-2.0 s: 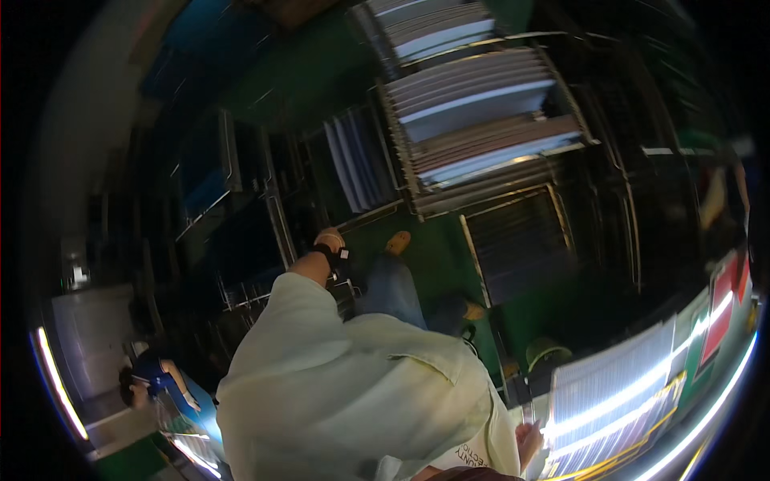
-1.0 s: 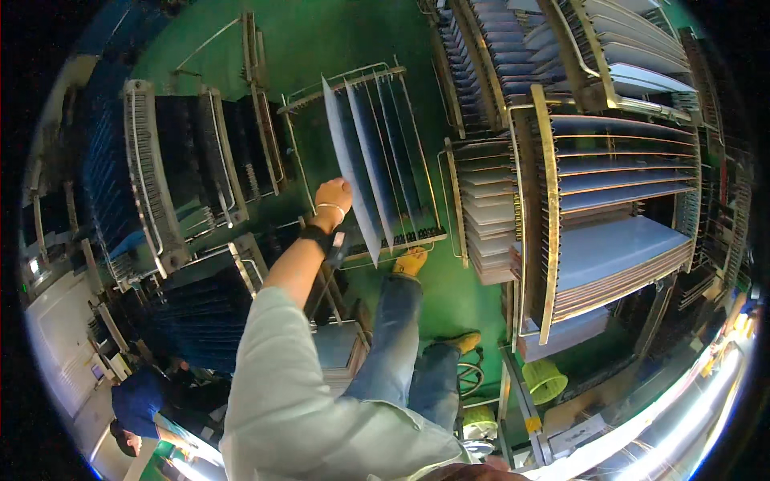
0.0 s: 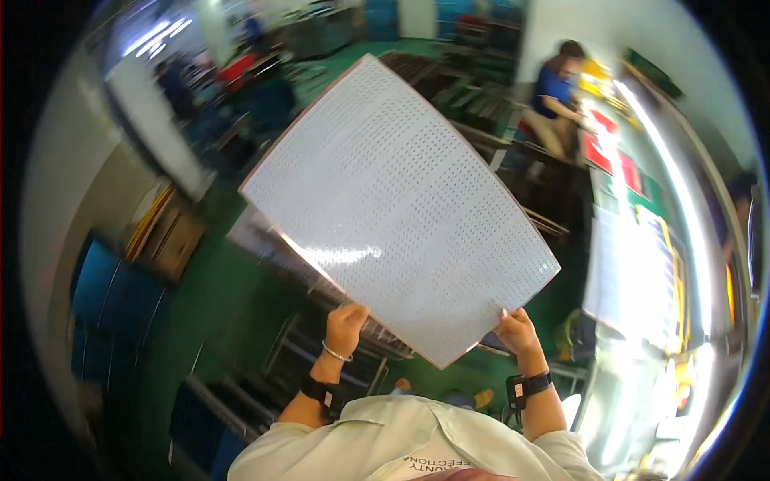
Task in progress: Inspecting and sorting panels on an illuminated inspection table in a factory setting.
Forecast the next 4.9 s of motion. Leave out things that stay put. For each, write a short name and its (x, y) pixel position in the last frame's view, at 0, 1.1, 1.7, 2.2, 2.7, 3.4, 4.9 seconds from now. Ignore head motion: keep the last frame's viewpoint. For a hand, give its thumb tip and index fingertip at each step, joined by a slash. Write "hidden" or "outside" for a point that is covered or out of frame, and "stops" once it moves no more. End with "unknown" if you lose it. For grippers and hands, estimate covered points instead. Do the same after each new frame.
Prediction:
white perforated copper-edged panel: (399, 210) (600, 393) (577, 419) (587, 424) (652, 406) (634, 344) (576, 408)
clear film with fine printed pattern: hidden (634, 278) (634, 278) (634, 278) (634, 278) (634, 278) (635, 258)
left hand: (364, 308)/(364, 315) (576, 383)/(565, 391) (559, 404)/(546, 413) (576, 373)/(566, 382) (632, 421)/(660, 405) (617, 319)/(611, 323) (595, 266)/(596, 259)
right hand: (502, 313)/(493, 303) (580, 475)/(590, 467) outside outside (687, 446)/(684, 444) (669, 379)/(659, 388) (624, 315)/(623, 314)

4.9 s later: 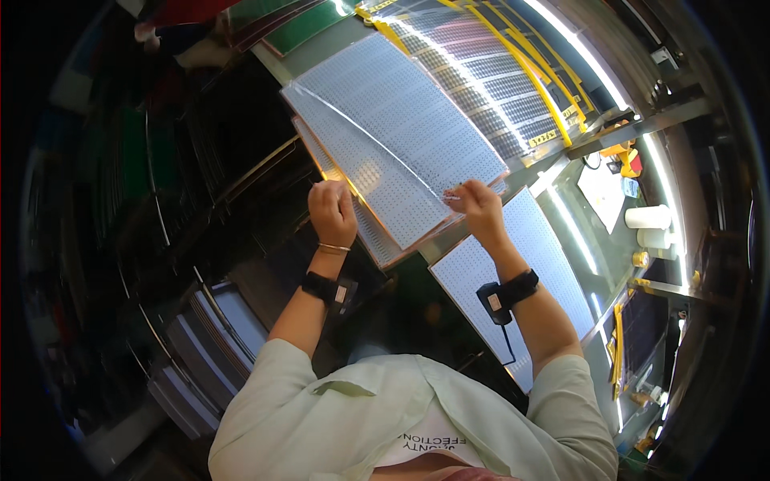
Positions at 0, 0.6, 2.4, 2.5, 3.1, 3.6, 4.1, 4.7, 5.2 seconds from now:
clear film with fine printed pattern: (391, 126) (511, 62) (524, 303) (526, 304) (530, 309) (526, 306) (522, 306) (523, 305) (527, 313)
left hand: (349, 189)/(341, 178) (405, 170)/(384, 140) (467, 194)/(462, 193) (475, 191)/(471, 190) (501, 179)/(498, 178) (492, 179)/(488, 178) (502, 214)/(488, 210) (499, 209)/(512, 198) (505, 218)/(515, 199)
right hand: (460, 192)/(456, 192) (563, 170)/(556, 172) (507, 392)/(504, 392) (511, 392)/(509, 393) (516, 385)/(514, 389) (517, 385)/(515, 391) (524, 396)/(527, 401) (525, 398)/(528, 401) (549, 364)/(567, 357)

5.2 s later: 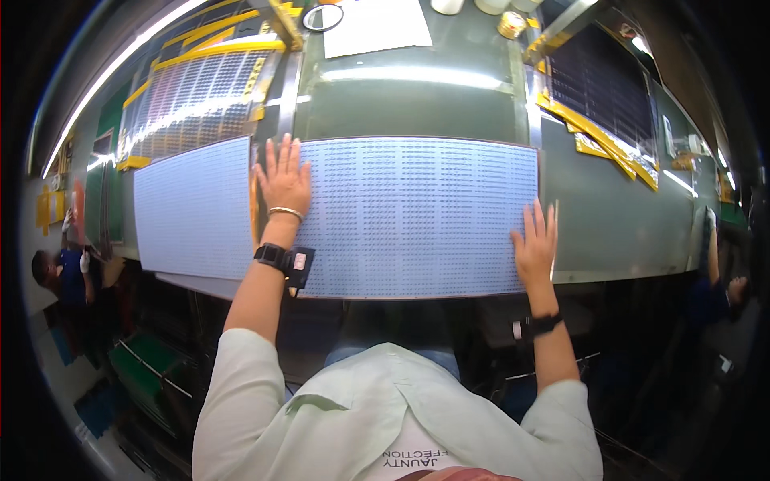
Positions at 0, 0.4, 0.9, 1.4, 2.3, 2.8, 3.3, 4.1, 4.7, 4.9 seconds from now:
white perforated copper-edged panel: (195, 210) (195, 210) (195, 210) (195, 210) (199, 214) (200, 219) (116, 255) (206, 243) (222, 229) (217, 231)
clear film with fine printed pattern: (415, 216) (417, 217) (417, 217) (406, 202) hidden hidden hidden hidden hidden hidden
clear film with dark printed pattern: hidden hidden hidden hidden hidden hidden hidden (196, 252) (96, 259) (59, 286)
left hand: (303, 165)/(293, 141) (299, 167)/(291, 143) (299, 277)/(276, 274) (275, 278)/(288, 280) (263, 270)/(286, 268) (270, 274)/(285, 279) (166, 373)/(169, 331) (212, 298)/(221, 270) (200, 258)/(216, 256) (204, 262)/(218, 259)
right hand: (517, 231)/(530, 206) (522, 167)/(534, 146) (517, 306)/(530, 279) (493, 268)/(477, 252) (408, 198)/(404, 187) (282, 225)/(291, 223) (152, 271)/(138, 266) (268, 311)/(262, 303) (78, 202)/(81, 198) unknown

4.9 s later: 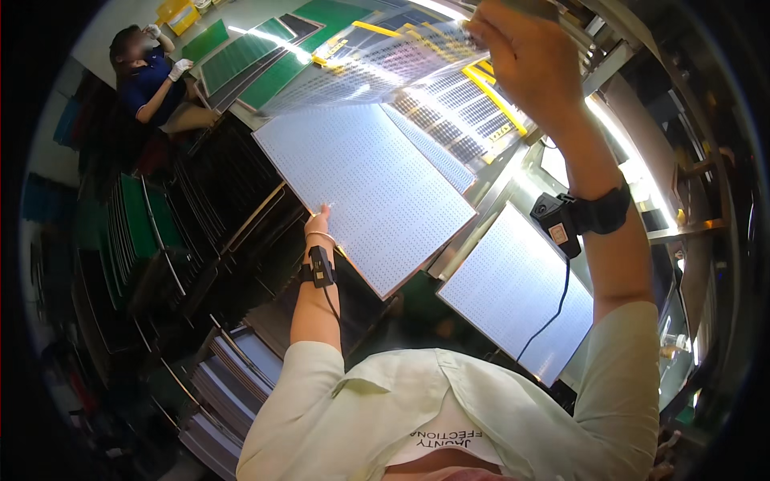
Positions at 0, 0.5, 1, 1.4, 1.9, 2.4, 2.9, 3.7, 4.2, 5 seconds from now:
white perforated copper-edged panel: (363, 192) (377, 189) (379, 166) stops
clear film with dark printed pattern: (367, 70) (351, 126) (385, 101) (468, 179) (525, 290) (525, 301) (527, 303) (526, 303) (526, 302) (520, 299)
left hand: (323, 202)/(328, 210) (337, 198)/(326, 209) (355, 165)/(324, 144) (353, 157)/(320, 143) (438, 205)/(446, 211) (469, 221)/(469, 222) (479, 217)/(479, 218) (471, 217)/(471, 216) (470, 215)/(468, 215) (492, 207)/(489, 197)
right hand: (494, 22)/(491, 25) (425, 123)/(428, 128) (475, 128)/(467, 126) (595, 268)/(606, 253) (571, 371)/(572, 365) (536, 389)/(535, 388) (537, 383)/(535, 387) (540, 383)/(538, 387) (539, 382)/(539, 387) (539, 390)/(539, 395)

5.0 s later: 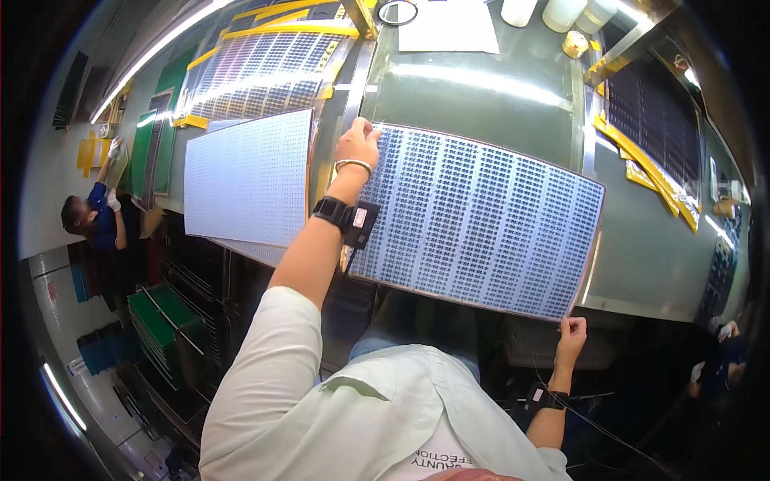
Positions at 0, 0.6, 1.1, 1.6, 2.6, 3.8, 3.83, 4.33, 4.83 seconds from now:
white perforated copper-edged panel: (475, 220) (475, 220) (475, 220) (475, 220) (475, 220) (482, 223) (483, 221) (478, 220) (511, 212)
clear film with dark printed pattern: (475, 220) (477, 220) (476, 220) (473, 221) (482, 226) (482, 225) (483, 223) (476, 224) (509, 221)
left hand: (377, 135)/(369, 127) (377, 140)/(375, 122) (366, 144)/(373, 125) (371, 146)/(379, 122) (381, 149)/(367, 121) (383, 215)/(358, 188) (380, 223)/(353, 196) (364, 265)/(369, 269) (348, 262)/(358, 268)
right hand: (565, 318)/(567, 325) (565, 321)/(567, 326) (562, 320)/(565, 325) (567, 322)/(568, 327) (584, 205)/(600, 187) (566, 318)/(562, 324) (567, 317)/(562, 323) (573, 308)/(569, 308) (598, 350)/(601, 326)

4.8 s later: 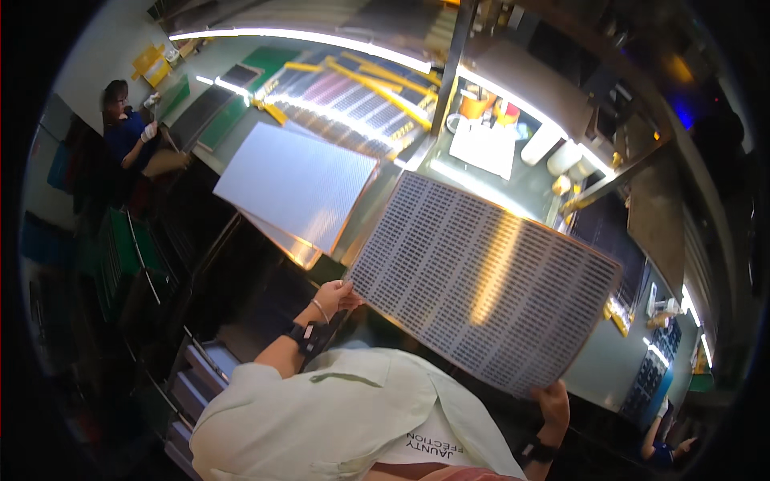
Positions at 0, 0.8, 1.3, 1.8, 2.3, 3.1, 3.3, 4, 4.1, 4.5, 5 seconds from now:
white perforated copper-edged panel: (295, 184) (295, 184) (296, 184) (251, 215) outside outside outside outside outside outside hidden
left hand: (352, 279)/(357, 288) (277, 251)/(282, 260) (288, 226)/(291, 232) (269, 275)/(270, 268) outside outside/(376, 480) (373, 480)/(377, 479) (362, 432)/(369, 430) (365, 430)/(371, 429) (330, 447)/(333, 447) (275, 453)/(280, 454)
right hand: (532, 388)/(536, 371) (380, 88)/(377, 87) (373, 168)/(389, 159) (371, 196)/(368, 197) (289, 321)/(290, 319) (355, 343)/(358, 339) (349, 350)/(352, 345) (335, 371)/(337, 367) (339, 371)/(340, 366) (386, 302)/(388, 303) (345, 234)/(344, 251)

